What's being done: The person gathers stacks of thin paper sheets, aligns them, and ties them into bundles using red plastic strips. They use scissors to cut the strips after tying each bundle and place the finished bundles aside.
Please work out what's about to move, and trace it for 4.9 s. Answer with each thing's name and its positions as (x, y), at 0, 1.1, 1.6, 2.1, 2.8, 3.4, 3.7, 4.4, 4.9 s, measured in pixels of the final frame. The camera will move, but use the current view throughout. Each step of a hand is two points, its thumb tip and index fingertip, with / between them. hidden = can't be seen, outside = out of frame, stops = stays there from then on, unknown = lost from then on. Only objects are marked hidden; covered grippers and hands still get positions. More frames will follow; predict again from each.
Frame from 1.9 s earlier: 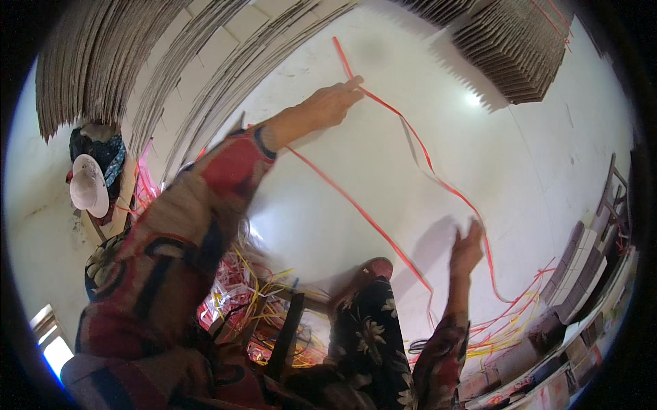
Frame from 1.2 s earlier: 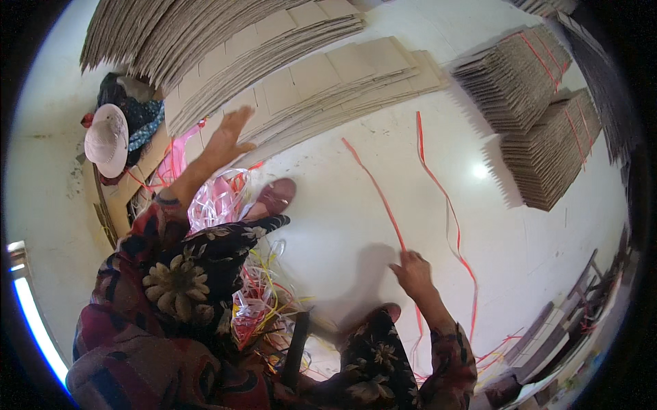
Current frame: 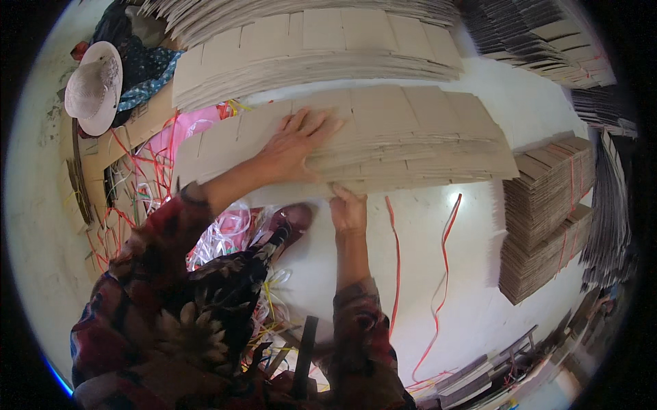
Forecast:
thin stack of cardboard sheets: (349, 138) (287, 31) (287, 31) (287, 31) (295, 22) (306, 17) (310, 16) (297, 24) (304, 56)
pink plastic bag: (185, 133) (185, 133) (185, 133) (158, 199) (202, 201) stops
tangle of plastic strips: (224, 234) (224, 234) (211, 208) (187, 247) (179, 240) stops
left hand: (312, 178)/(333, 121) (270, 148)/(285, 114) (259, 189)/(269, 167) (169, 237)/(176, 224) (261, 49)/(274, 12) (265, 33)/(313, 16) (263, 24)/(310, 22) (275, 36)/(304, 23) (297, 59)/(334, 51)
right hand: (332, 184)/(344, 165) (300, 129)/(315, 122) (294, 121)/(307, 115) (276, 253)/(286, 228) (263, 232)/(266, 218) stops

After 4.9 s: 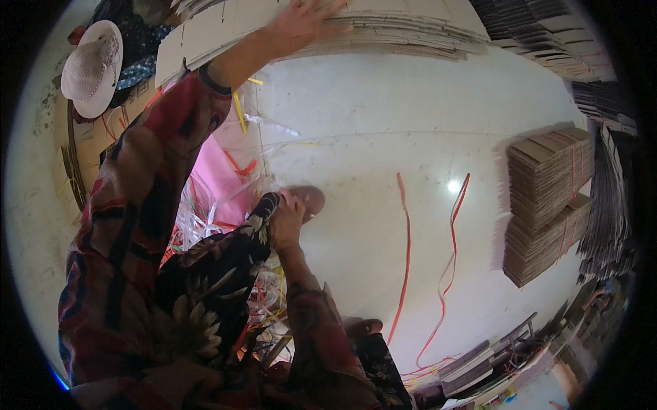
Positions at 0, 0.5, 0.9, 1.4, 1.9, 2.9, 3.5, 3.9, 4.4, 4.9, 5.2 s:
thin stack of cardboard sheets: (328, 23) (321, 3) stops
pink plastic bag: (218, 179) (200, 147) (137, 186) (112, 191) (126, 189) (170, 145) stops
tangle of plastic strips: (193, 223) (175, 178) (154, 249) (167, 238) (167, 209) (139, 184) stops
left hand: (312, 32)/(351, 26) (250, 168)/(264, 136) (181, 208)/(178, 192) (179, 149)/(186, 138) (173, 196)/(178, 190) (203, 373)/(217, 363) (197, 335)/(207, 323) (140, 182)/(141, 118) unknown
right hand: (271, 211)/(273, 201) (273, 211)/(276, 196) (276, 209)/(278, 199) (268, 206)/(271, 199) (273, 206)/(280, 199) outside (365, 407)/(366, 397) (358, 380)/(368, 365) (448, 250)/(428, 239) (360, 168)/(349, 165) (328, 83)/(325, 80)

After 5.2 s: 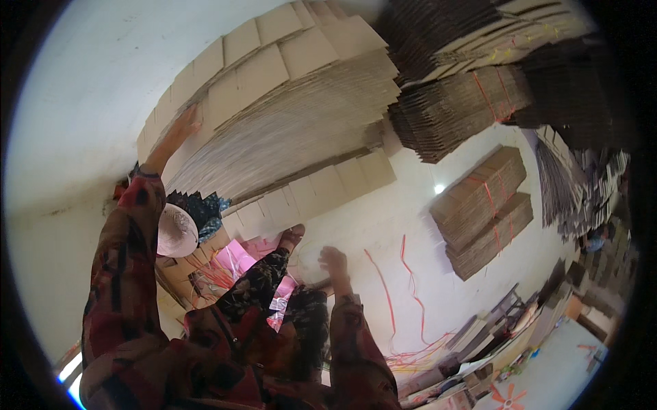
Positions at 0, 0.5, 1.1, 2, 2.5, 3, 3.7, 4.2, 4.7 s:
left hand: (197, 125)/(192, 106) (206, 112)/(201, 100) (192, 118)/(187, 104) stops
right hand: (324, 253)/(322, 248) (305, 178)/(308, 170) (284, 142)/(292, 136) (290, 136)/(297, 133) (291, 135)/(299, 131) (290, 136)/(296, 130) (303, 134)/(308, 134) (305, 132)/(307, 131) (296, 123)/(296, 130)

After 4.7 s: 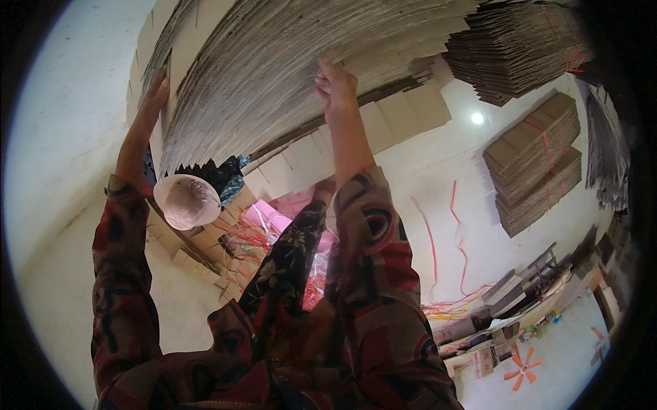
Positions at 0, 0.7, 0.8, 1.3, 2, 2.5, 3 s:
thick stack of cardboard sheets: (267, 43) (263, 50) (260, 46) (253, 54) (282, 88) (486, 282) (500, 350)
left hand: (166, 81)/(163, 68) (169, 82)/(168, 66) (167, 84)/(164, 67) (173, 93)/(164, 67) (147, 167)/(116, 89) (379, 393)/(348, 361) (451, 363)/(485, 340)
right hand: (322, 56)/(322, 66) (311, 71)/(322, 56) (313, 67)/(321, 58) (327, 59)/(310, 61) (341, 65)/(329, 77) (423, 217)/(412, 205) (481, 327)/(481, 317)

